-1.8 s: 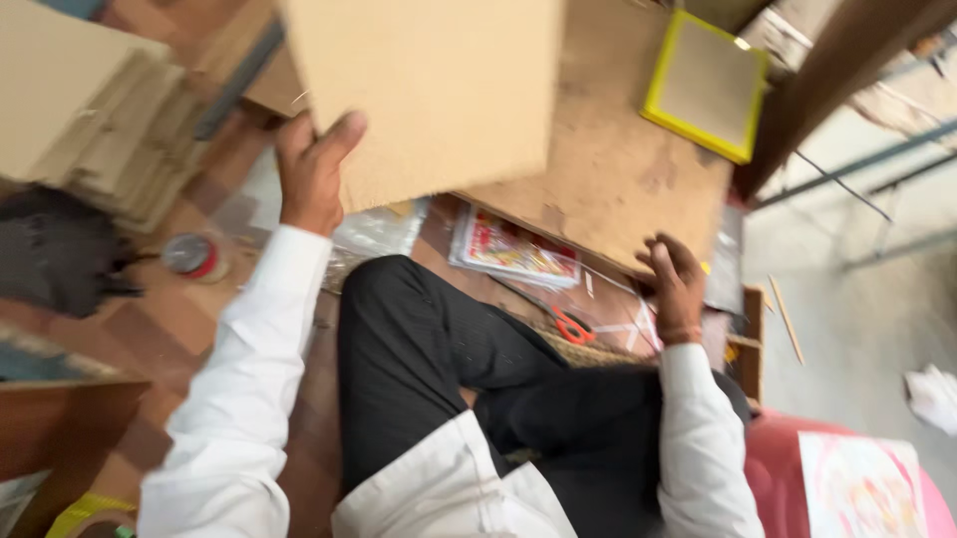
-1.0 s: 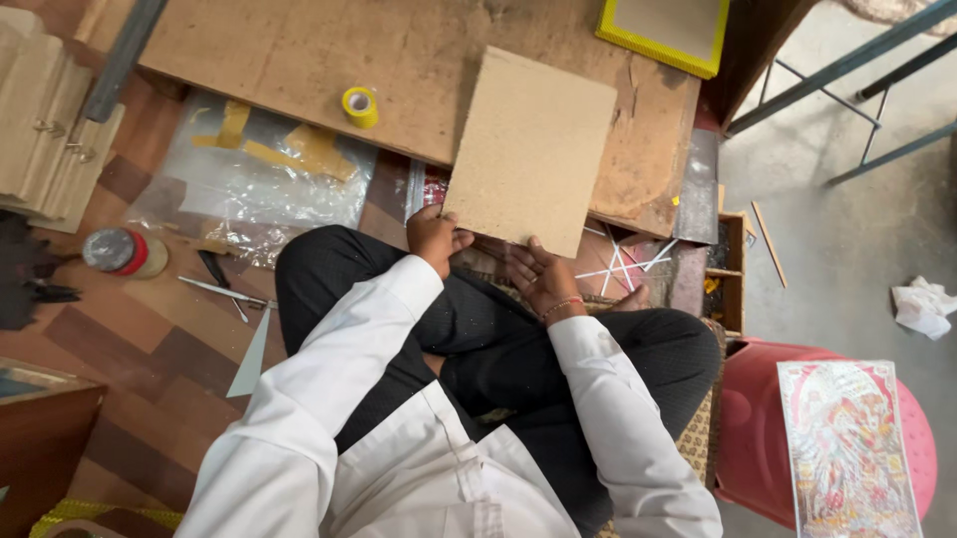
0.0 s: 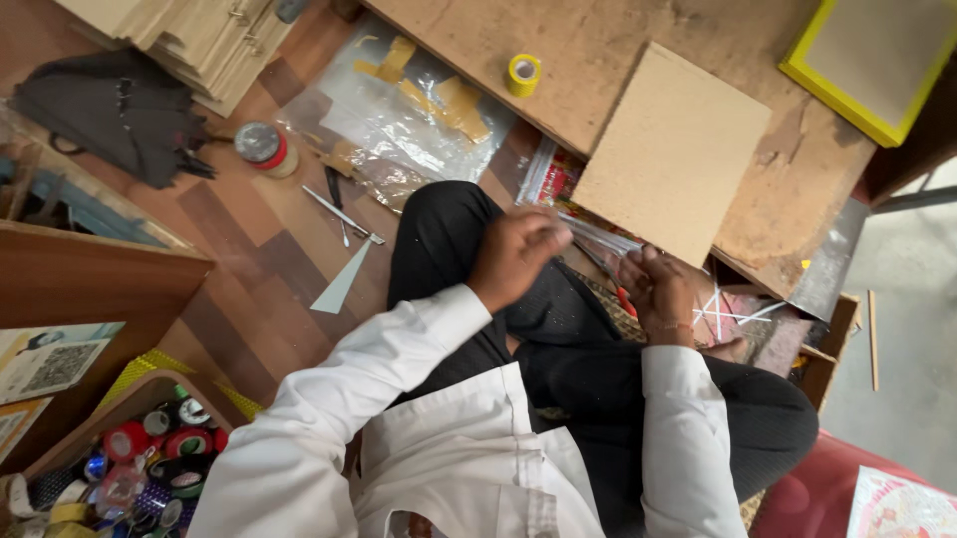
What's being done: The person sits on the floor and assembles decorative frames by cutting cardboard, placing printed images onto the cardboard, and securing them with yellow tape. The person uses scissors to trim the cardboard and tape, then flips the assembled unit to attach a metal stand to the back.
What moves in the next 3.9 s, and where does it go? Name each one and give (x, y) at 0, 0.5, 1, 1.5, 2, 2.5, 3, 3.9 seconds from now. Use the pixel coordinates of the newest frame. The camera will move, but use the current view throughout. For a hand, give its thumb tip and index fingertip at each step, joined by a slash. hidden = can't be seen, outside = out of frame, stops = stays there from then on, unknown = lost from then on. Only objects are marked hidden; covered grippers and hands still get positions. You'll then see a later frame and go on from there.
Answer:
stack of colourful deity prints: (562, 182) (562, 182) (573, 181) (681, 235) outside (737, 209) (754, 188) (787, 216)
left hand: (564, 232)/(560, 221) (381, 211)/(377, 206) (542, 202)/(539, 189) (573, 236)/(571, 216) (796, 176)/(812, 166) (583, 153)/(583, 141) (684, 245)/(677, 224) (726, 237)/(711, 230)
right hand: (650, 249)/(642, 247) (604, 269)/(609, 271) (649, 238)/(667, 236) (633, 284)/(652, 282) (816, 349)/(725, 315) (707, 278)/(720, 264) (701, 269)/(700, 255) (694, 257)/(693, 253)

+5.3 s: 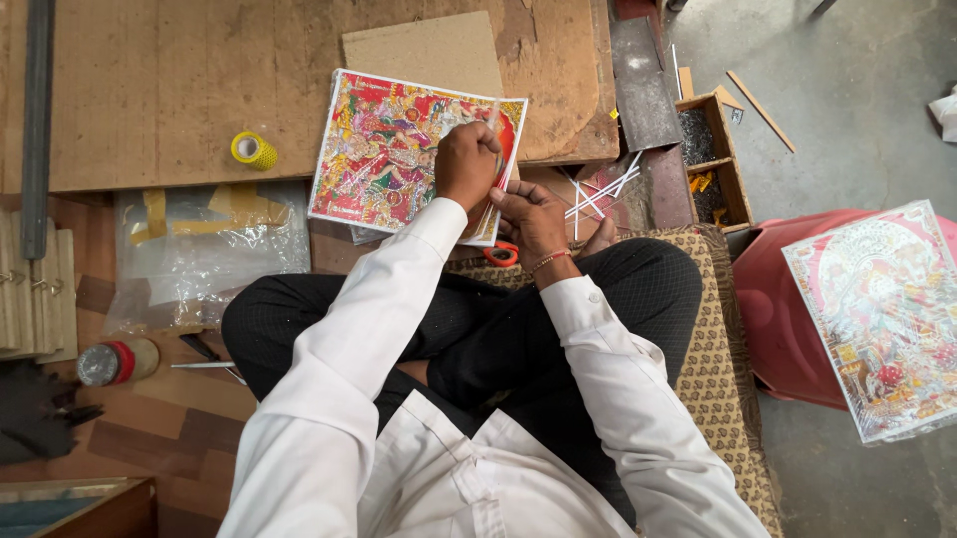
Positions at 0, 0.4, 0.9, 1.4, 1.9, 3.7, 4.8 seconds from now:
stack of colourful deity prints: (416, 155) (416, 155) (416, 159) (416, 143) (417, 91) (523, 398) (523, 398)
red and yellow deity print: hidden hidden hidden (441, 142) (512, 151) (439, 150) (218, 150)
left hand: (494, 132)/(499, 135) (519, 162)/(504, 147) (510, 157)/(502, 148) (533, 174)/(524, 174) (590, 219)/(573, 230) (467, 220)/(467, 216) (124, 232)/(119, 217)
right hand: (498, 188)/(501, 183) (496, 188)/(499, 184) (504, 182)/(504, 182) (500, 179)/(498, 170) (545, 204)/(548, 198) (665, 220)/(670, 201) (551, 168)/(547, 157)

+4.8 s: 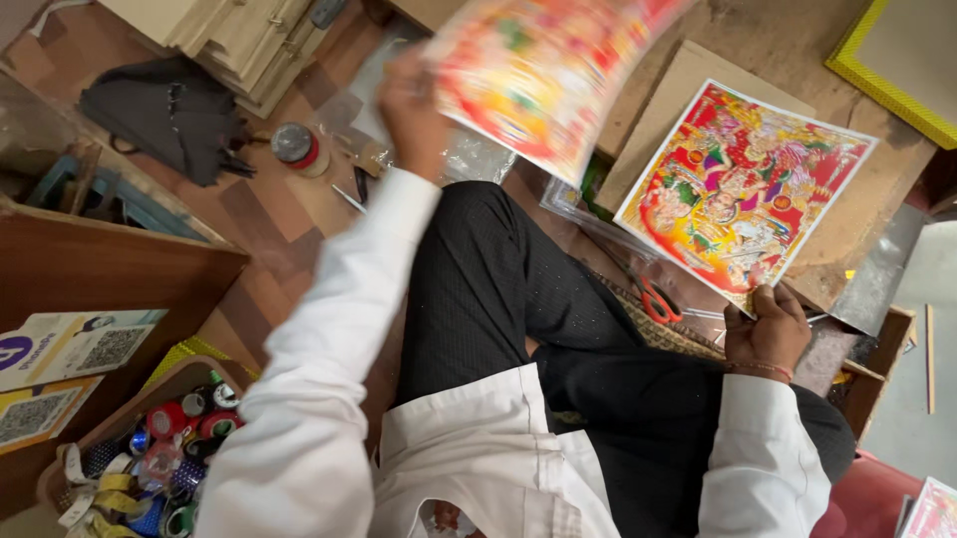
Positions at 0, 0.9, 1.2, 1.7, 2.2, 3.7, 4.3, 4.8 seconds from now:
red and yellow deity print: (745, 191) (725, 175) (658, 195) (694, 181) (719, 173) (701, 146) (680, 144) (673, 148)
red and yellow deity print: (546, 72) (326, 284) stops
left hand: (427, 78)/(431, 63) (246, 234)/(233, 213) (566, 250)/(541, 214) (606, 230)/(590, 214) (666, 87)/(680, 76) (597, 201)/(610, 170) (631, 204)/(622, 197) (654, 209)/(651, 218)
right hand: (764, 284)/(765, 272) (723, 289)/(725, 276) (607, 287)/(598, 282) (795, 251)/(803, 253) (754, 251)/(794, 242) (690, 262)/(722, 240) (656, 293)/(673, 281) (642, 299)/(658, 279)

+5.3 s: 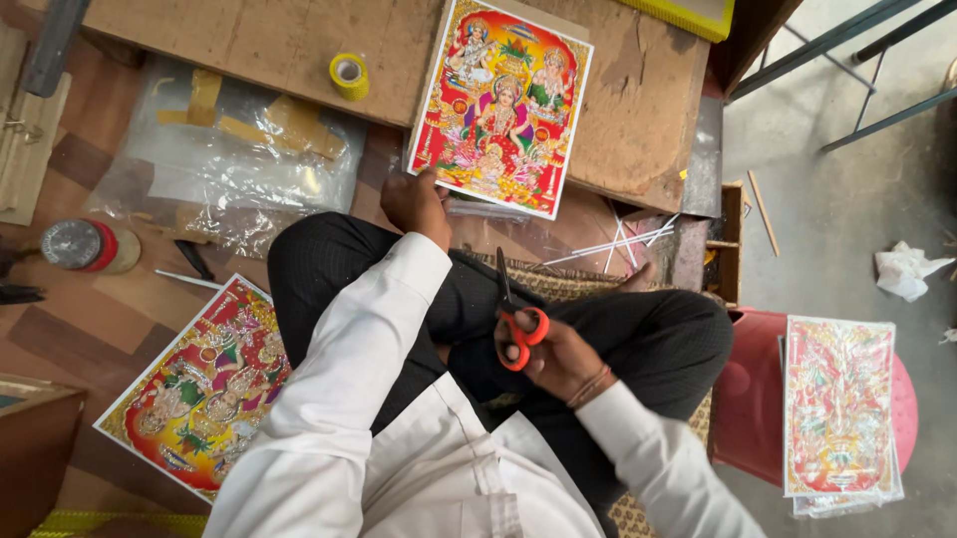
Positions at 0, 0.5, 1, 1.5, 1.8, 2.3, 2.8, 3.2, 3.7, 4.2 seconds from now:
red and yellow deity print: (499, 109) (524, 128) (482, 127) (482, 140) (482, 142) (482, 142) (488, 143) (499, 148) stops
orange-handled scissors: (513, 314) (546, 326) (536, 288) (534, 282) (533, 283) (533, 286) (533, 285) (549, 269) (551, 269) (563, 256)
left hand: (432, 165)/(424, 170) (518, 195)/(516, 195) (528, 202)/(531, 201) (532, 210)/(537, 210) (532, 212)/(537, 214) (532, 213)/(535, 212) (537, 216)/(540, 217) (542, 228)/(544, 227) (544, 227)/(545, 228) (544, 238)/(543, 232)
right hand: (527, 312)/(503, 319) (548, 333)/(515, 326) (535, 292)/(513, 290) (527, 287)/(514, 291) (525, 287)/(514, 289) (516, 292)/(512, 289) (525, 289)/(517, 283) (539, 274)/(528, 274) (538, 273)/(528, 274) (564, 254)/(548, 274)

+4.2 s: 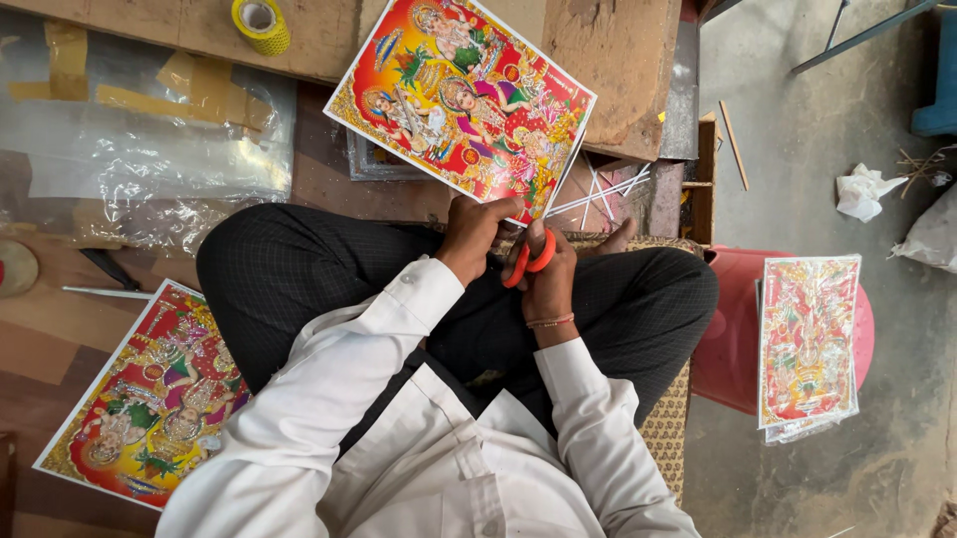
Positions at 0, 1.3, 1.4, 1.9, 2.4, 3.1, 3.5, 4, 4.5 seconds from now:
red and yellow deity print: (461, 105) (461, 100) (462, 100) (466, 101) (443, 42) (446, 61) (448, 72) (448, 70) (462, 76)
orange-handled scissors: (541, 224) (554, 194) (554, 192) (568, 176) (598, 199) (518, 247) stops
left hand: (518, 202)/(516, 194) (518, 198)/(514, 192) (518, 198)/(516, 194) (516, 199)/(515, 191) (433, 160)/(433, 152) (495, 159)/(497, 156) (500, 167)/(498, 159) (499, 171)/(496, 162) (505, 177)/(504, 173)
right hand: (541, 220)/(525, 242) (550, 191)/(532, 205) (549, 192)/(531, 206) (559, 176)/(542, 187) (580, 197)/(569, 195) (525, 252)/(498, 250) (512, 249)/(497, 245) (505, 254)/(496, 246) (513, 245)/(499, 239)

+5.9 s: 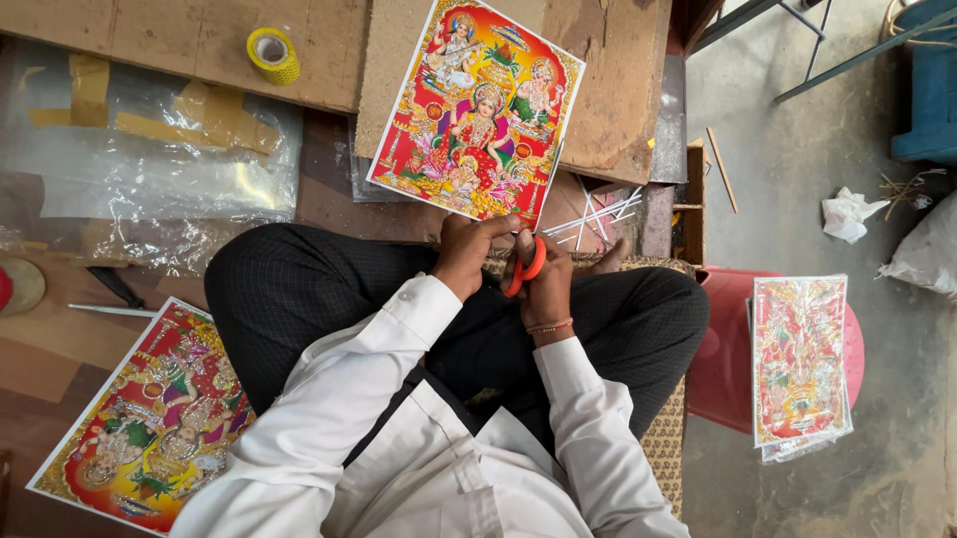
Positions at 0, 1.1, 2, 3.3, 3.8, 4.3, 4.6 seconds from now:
red and yellow deity print: (477, 117) (490, 131) (490, 138) (440, 106) (442, 77) (454, 67) (454, 66)
orange-handled scissors: (532, 236) (561, 200) (572, 186) (583, 230) (510, 210) (497, 215) (497, 215)
left hand: (513, 222)/(510, 210) (517, 236)/(509, 204) (515, 242)/(507, 209) (494, 210)/(485, 203) (443, 198)/(436, 162) (373, 155)/(382, 121) (378, 158)/(376, 119)
right hand: (529, 229)/(514, 249) (555, 202)/(536, 203) (567, 187)/(551, 200) (580, 207)/(567, 219) (511, 199)/(542, 204) (498, 189)/(509, 167) (502, 181)/(512, 168)

